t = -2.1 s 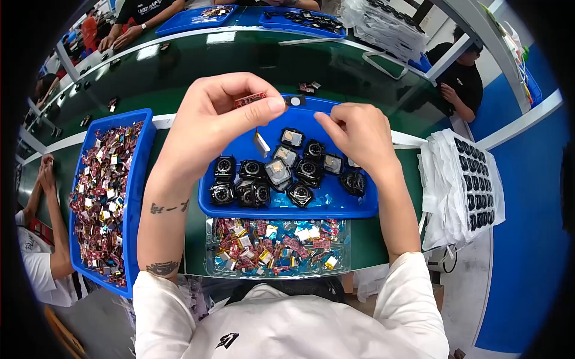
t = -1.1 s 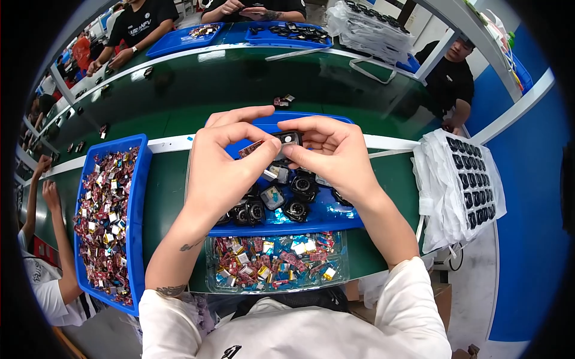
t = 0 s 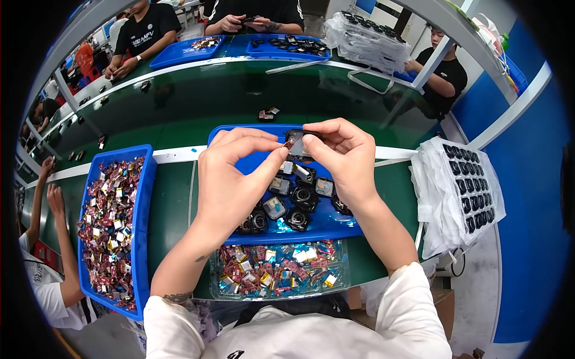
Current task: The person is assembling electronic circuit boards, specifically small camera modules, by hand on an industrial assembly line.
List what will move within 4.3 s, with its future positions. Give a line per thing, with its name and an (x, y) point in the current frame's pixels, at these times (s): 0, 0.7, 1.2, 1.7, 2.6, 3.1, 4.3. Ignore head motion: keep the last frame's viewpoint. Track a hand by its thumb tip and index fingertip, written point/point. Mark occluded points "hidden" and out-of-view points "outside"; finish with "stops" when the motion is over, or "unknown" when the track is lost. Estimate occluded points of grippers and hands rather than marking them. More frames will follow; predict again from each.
red circuit board with battery: (288, 144) (296, 149) (345, 115) (338, 117) (310, 126) stops
black square casing: (299, 144) (296, 151) (345, 116) (338, 118) (310, 127) stops
red circuit board with battery: hidden hidden hidden hidden (250, 254) (300, 174) (304, 162)
left hand: (278, 155)/(276, 148) (284, 151)/(269, 148) (209, 96)/(206, 125) (231, 94)/(220, 133) (273, 140)/(255, 152) (287, 192)/(285, 174) (284, 167)/(278, 161)
right hand: (307, 139)/(305, 127) (299, 156)/(303, 142) (346, 106)/(346, 104) (321, 117)/(321, 110) (269, 240)/(269, 230) (321, 151)/(310, 136) (308, 170)/(304, 163)

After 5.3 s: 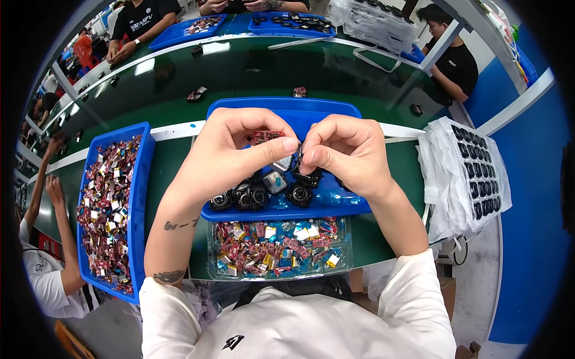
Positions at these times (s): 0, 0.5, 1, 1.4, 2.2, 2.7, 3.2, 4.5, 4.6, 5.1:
red circuit board with battery: (265, 137) (233, 112) (241, 120) (235, 120) (256, 136) (288, 117) (292, 124) (330, 90) (324, 91) (301, 100)
black square casing: (274, 182) (274, 182) (278, 189) (304, 119) (285, 136) (288, 119) (289, 126) (333, 93) (327, 93) (300, 100)
black casing with red circuit board: (416, 109) (416, 109) (416, 109) (416, 109) (416, 109) (416, 109) (416, 109) (416, 109) (416, 109) (373, 94)
left hand: (291, 143)/(286, 144) (257, 116)/(251, 123) (272, 125)/(271, 121) (270, 115)/(269, 116) (284, 127)/(282, 124) (286, 128)/(283, 117) (296, 136)/(292, 131) (216, 80)/(216, 68) (214, 84)/(213, 72) (218, 78)/(221, 75)
right hand: (305, 154)/(305, 152) (300, 217)/(300, 203) (278, 188)/(281, 171) (315, 108)/(319, 105) (297, 133)/(290, 114) (322, 107)/(315, 93) (316, 113)/(312, 101) (336, 93)/(336, 92) (330, 94)/(332, 93) (370, 97)/(386, 89)

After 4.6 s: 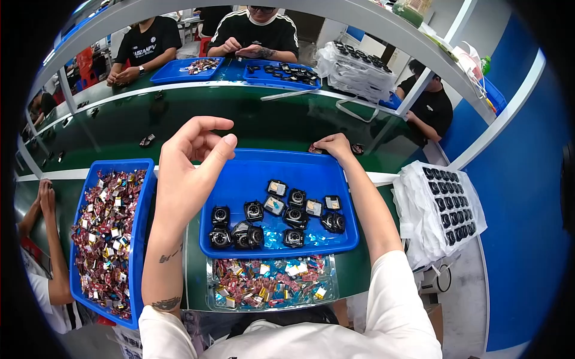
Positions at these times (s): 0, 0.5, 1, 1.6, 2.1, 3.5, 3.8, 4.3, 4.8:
red circuit board with battery: (315, 148) (296, 155) stops
black square casing: (317, 149) (296, 155) stops
black casing with red circuit board: (358, 149) (357, 145) (372, 145) (342, 163) stops
red circuit board with battery: hidden hidden hidden (270, 275) (287, 209) (277, 186) (276, 186) (259, 170) (264, 175)
black square casing: (295, 216) (295, 216) (295, 216) (295, 216) (295, 216) (295, 216) (295, 216) (294, 214) (294, 192)
left hand: (232, 139)/(230, 127) (237, 135)/(237, 131) (267, 132)/(263, 132) (265, 140)/(263, 144) (279, 197)/(271, 197) (288, 201)/(288, 191) (294, 195)/(289, 193) (271, 170)/(267, 175) (280, 174)/(278, 177)
right hand: (316, 144)/(318, 143) (351, 146)/(366, 137) (361, 142)/(374, 133) (276, 280)/(274, 274) (291, 213)/(294, 175) (307, 185)/(307, 183) (316, 179)/(308, 192) (295, 214)/(293, 203) (297, 195)/(293, 185)

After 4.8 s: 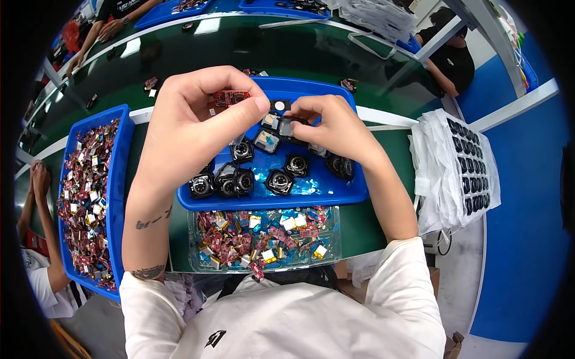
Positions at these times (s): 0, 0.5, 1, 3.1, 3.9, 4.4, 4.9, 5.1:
red circuit board with battery: (230, 98) (254, 120) (254, 121) (363, 68) (364, 95) stops
black square casing: (291, 127) (291, 121) (288, 124) (365, 72) (364, 94) stops
red circuit board with battery: hidden hidden hidden hidden hidden (253, 196) (277, 108) (281, 106)
left hand: (265, 100)/(263, 106) (271, 118)/(269, 116) (272, 117)/(269, 113) (248, 87)/(251, 81) (231, 45)/(238, 79) (268, 107)/(261, 105) (276, 123)/(276, 83) (280, 120)/(274, 66)
right hand: (295, 132)/(291, 120) (284, 125)/(272, 111) (280, 123)/(266, 108) (369, 69)/(368, 66) (263, 231)/(256, 222) (265, 194)/(260, 186) (299, 110)/(294, 102) (300, 110)/(297, 90)

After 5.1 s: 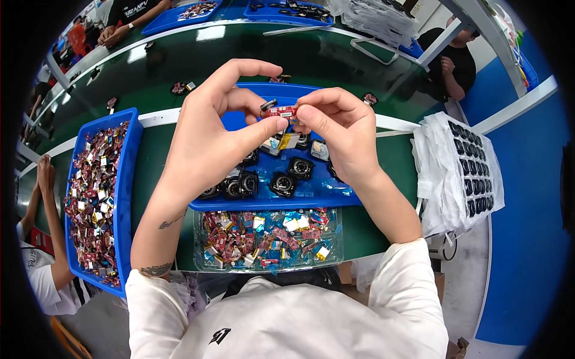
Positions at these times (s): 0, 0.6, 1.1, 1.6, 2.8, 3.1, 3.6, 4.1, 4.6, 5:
red circuit board with battery: (282, 111) (277, 116) (276, 120) (259, 116) (255, 112) (225, 89) (231, 98) (246, 117) (253, 123) (250, 124)
black square casing: (248, 184) (248, 184) (248, 184) (248, 184) (248, 184) (248, 184) (261, 175) (282, 122) stops
left hand: (282, 124)/(275, 73) (281, 129)/(268, 128) (273, 131)/(265, 124) (280, 119)/(278, 118) (280, 119)/(279, 124) (254, 93)/(257, 96) (258, 105)/(259, 107) (265, 115)/(264, 114) (270, 119)/(267, 115) (269, 119)/(266, 115)
right hand: (301, 115)/(298, 96) (286, 136)/(293, 96) (307, 109)/(305, 102) (309, 109)/(305, 110) (294, 129)/(294, 132) (289, 150)/(281, 142) (269, 177)/(267, 168) (286, 123)/(283, 117) (276, 129)/(277, 107) (277, 129)/(275, 109)

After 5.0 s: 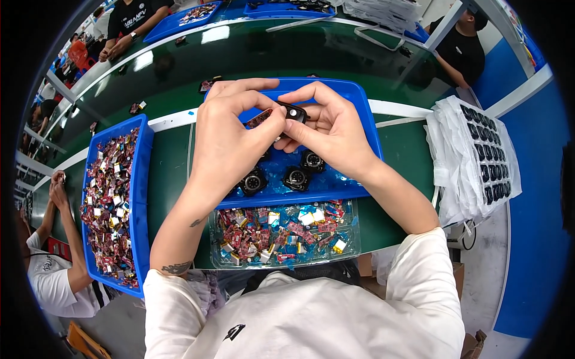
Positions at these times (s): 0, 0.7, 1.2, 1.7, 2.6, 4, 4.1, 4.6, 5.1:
red circuit board with battery: (258, 118) (292, 106) (287, 116) (281, 177) (289, 182) hidden hidden hidden hidden
black square casing: (292, 116) (305, 108) (286, 120) (280, 183) (284, 184) hidden hidden hidden hidden
red circuit board with battery: hidden hidden hidden hidden hidden (297, 229) (298, 229) (289, 241) (285, 238)
left hand: (276, 112)/(273, 108) (283, 112)/(278, 108) (278, 120)/(277, 119) (274, 184)/(270, 179) (259, 209)/(251, 201) (236, 236)/(234, 228) (237, 235)/(236, 227) (282, 245)/(274, 236) (276, 244)/(270, 236)
right hand: (285, 122)/(282, 102) (308, 99)/(302, 87) (295, 124)/(283, 102) (285, 186)/(279, 161) (300, 173)/(291, 157) (321, 216)/(320, 211) (311, 220)/(309, 215) (289, 234)/(277, 224) (289, 238)/(289, 227)

